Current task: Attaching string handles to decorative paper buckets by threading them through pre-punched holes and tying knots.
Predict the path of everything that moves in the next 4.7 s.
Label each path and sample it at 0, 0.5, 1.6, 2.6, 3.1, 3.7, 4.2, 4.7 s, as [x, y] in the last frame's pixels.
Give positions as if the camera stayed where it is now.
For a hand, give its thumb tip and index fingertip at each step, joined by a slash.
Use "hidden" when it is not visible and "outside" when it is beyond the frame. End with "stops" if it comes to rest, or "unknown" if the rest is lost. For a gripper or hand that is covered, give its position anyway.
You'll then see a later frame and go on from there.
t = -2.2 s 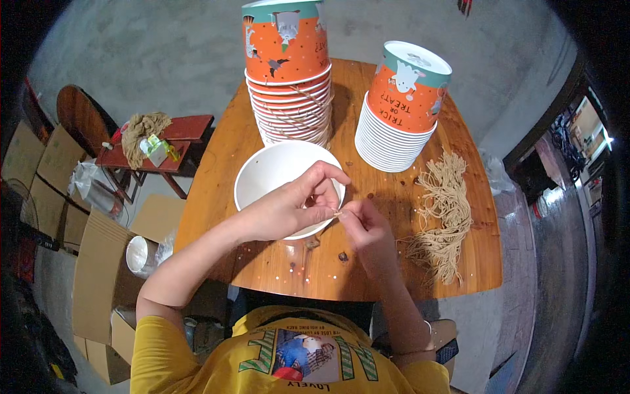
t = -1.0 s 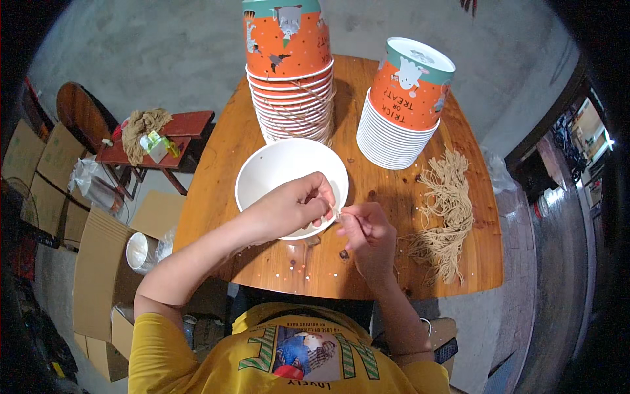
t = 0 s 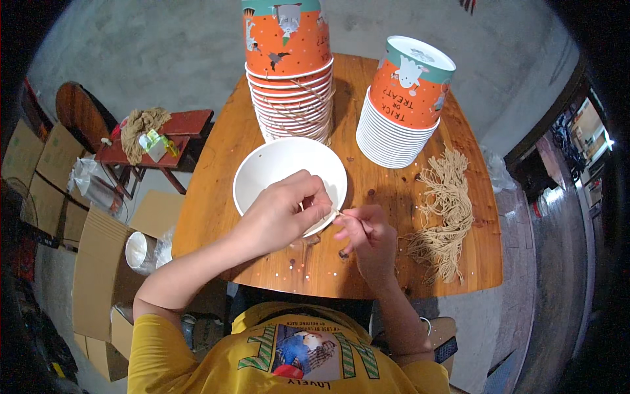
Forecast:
orange Halloween paper bucket: [289, 184] [289, 184] [311, 190] [306, 184] [307, 187] [279, 194] stops
piece of tan twine: [338, 213] [336, 212] [319, 213] [315, 195] [313, 194] [347, 153] [358, 158] [321, 178]
left hand: [324, 210]/[317, 207] [326, 212]/[318, 212] [289, 240]/[292, 225] [308, 239]/[306, 228] [301, 241]/[303, 227] [235, 172]/[249, 158] [351, 226]/[349, 223] [324, 220]/[316, 213]
right hand: [347, 219]/[346, 215] [336, 220]/[339, 209] [325, 197]/[328, 192] [328, 172]/[336, 173] [323, 175]/[331, 175] [409, 137]/[398, 137] [383, 144]/[366, 138] [375, 190]/[372, 176]

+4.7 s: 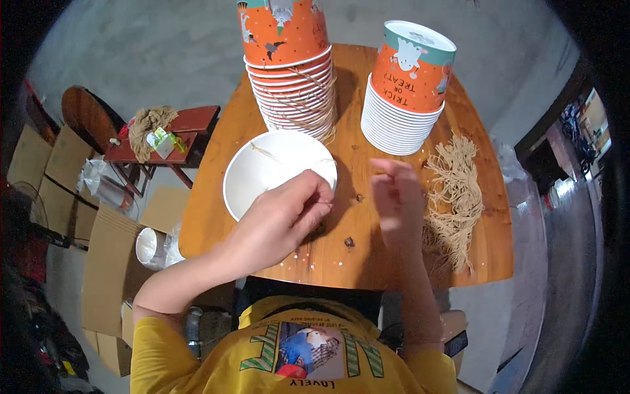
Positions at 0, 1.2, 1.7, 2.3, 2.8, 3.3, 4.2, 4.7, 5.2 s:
piece of tan twine: [323, 163] [334, 159] [335, 160] [332, 157] [331, 164] [328, 185] [343, 206] [335, 210] [333, 205]
left hand: [326, 206]/[318, 199] [291, 221]/[296, 207] [300, 212]/[305, 202] [312, 197]/[313, 187] [321, 209]/[324, 192] [334, 205]/[337, 205] [335, 208]/[339, 206] [330, 220]/[338, 202] [322, 209]/[330, 192]
right hand: [381, 176]/[378, 162] [318, 238]/[329, 232] [311, 229]/[322, 222] [319, 210]/[323, 204] [327, 204]/[328, 197] [335, 188]/[329, 180] [336, 222]/[332, 219] [344, 214]/[350, 205] [337, 215]/[347, 216]

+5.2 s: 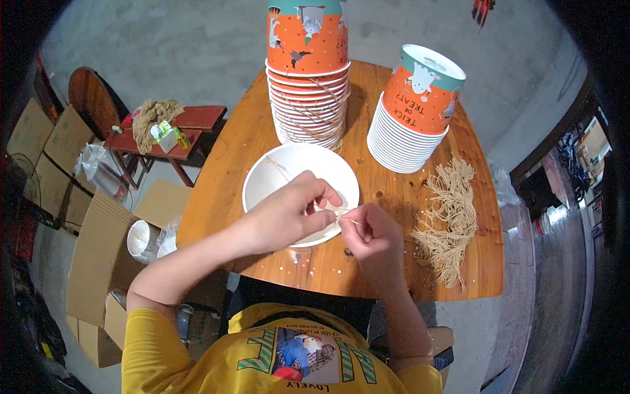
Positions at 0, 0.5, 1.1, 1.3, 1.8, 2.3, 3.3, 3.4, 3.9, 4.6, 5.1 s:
piece of tan twine: [339, 213] [341, 215] [342, 211] [341, 213] [341, 211] [344, 222] [345, 223] [343, 223] [344, 222] [349, 220] [350, 221]
left hand: [329, 215]/[337, 199] [332, 221]/[329, 217] [335, 218]/[331, 205] [335, 214]/[329, 198] [338, 216]/[330, 195] [337, 216]/[331, 200] [341, 219]/[334, 203] [340, 219]/[334, 203] [341, 218]/[335, 201] [340, 223]/[342, 203] [334, 222]/[337, 203]
right hand: [341, 222]/[351, 224] [342, 225]/[353, 227] [344, 225]/[351, 221] [347, 224]/[354, 219] [353, 232]/[352, 223] [346, 221]/[349, 222] [349, 221]/[350, 220] [350, 218]/[349, 220] [350, 222]/[354, 217] [354, 217]/[354, 218] [360, 219]/[359, 220]

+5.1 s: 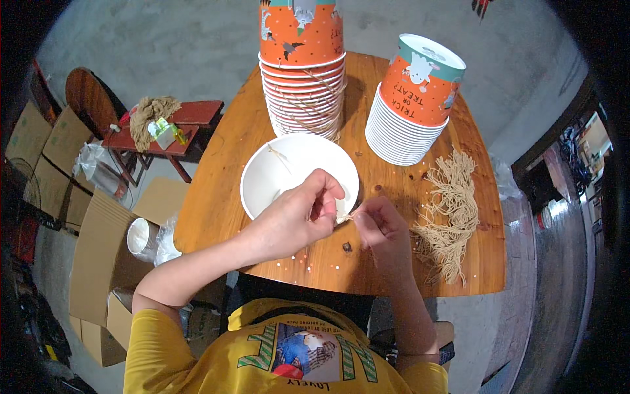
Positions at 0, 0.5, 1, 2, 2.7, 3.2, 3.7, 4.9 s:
orange Halloween paper bucket: [299, 183] [299, 183] [304, 179] [315, 182] [308, 189] [248, 45] [306, 21] [300, 25]
piece of tan twine: [346, 217] [342, 219] [346, 213] [322, 168] [336, 188] hidden hidden hidden
orange Halloween paper bucket: [422, 81] [422, 81] [422, 81] [422, 81] [422, 81] [422, 81] [422, 81] [442, 55]
left hand: [330, 217]/[333, 198] [331, 218]/[334, 198] [326, 216]/[328, 201] [311, 211]/[303, 212] [282, 225]/[289, 219] [146, 92]/[156, 74] [216, 187]/[221, 181] [324, 210]/[332, 210]
right hand: [357, 214]/[357, 215] [344, 229]/[349, 216] [352, 232]/[354, 227] [330, 191]/[330, 186] [367, 183]/[367, 177] [342, 61]/[329, 70] [342, 52]/[331, 64] [468, 27]/[471, 27]

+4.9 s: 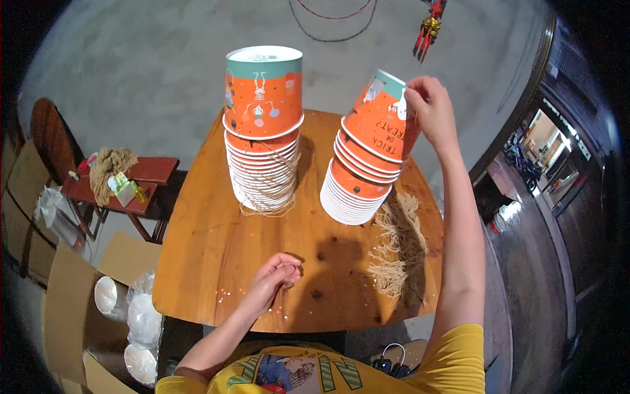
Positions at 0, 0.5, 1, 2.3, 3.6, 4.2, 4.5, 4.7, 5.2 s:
orange Halloween paper bucket: [384, 116] [446, 70] [338, 216] [269, 232] stops
piece of tan twine: hidden hidden hidden hidden hidden hidden [324, 286] [314, 289] [286, 296]
left hand: [290, 266]/[296, 264] [315, 230]/[320, 218] [292, 256]/[295, 230] [276, 274]/[280, 267] [315, 307]/[324, 294] [322, 295]/[320, 278] [315, 292]/[317, 290] [304, 313]/[306, 295] [282, 305]/[276, 296]
right hand: [409, 91]/[411, 89] [499, 107]/[499, 100] [372, 259]/[378, 255] [373, 299]/[373, 286] [369, 281]/[364, 271] [341, 279]/[338, 272] [334, 284]/[332, 275] [310, 299]/[299, 283] [290, 302]/[286, 296]

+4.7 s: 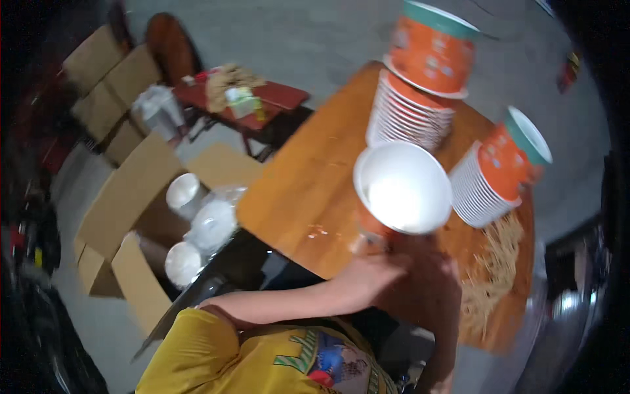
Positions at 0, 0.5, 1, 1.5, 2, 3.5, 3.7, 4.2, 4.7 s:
piece of tan twine: [413, 266] [387, 259] [408, 247] [415, 240] [416, 246] [432, 227] [434, 228] [434, 233] [425, 232]
left hand: [388, 286]/[401, 268] [382, 266]/[380, 254] [397, 234]/[408, 220] [400, 225]/[413, 215] [403, 229]/[413, 217] [425, 230]/[419, 233] [428, 230]/[421, 234] [428, 232]/[427, 233] [418, 228]/[422, 220]
right hand: [407, 274]/[405, 252] [385, 268]/[384, 260] [411, 251]/[413, 254] [410, 233]/[418, 236] [405, 232]/[417, 231] [436, 214]/[439, 205] [440, 225]/[449, 219] [417, 237]/[425, 242] [428, 242]/[434, 234]

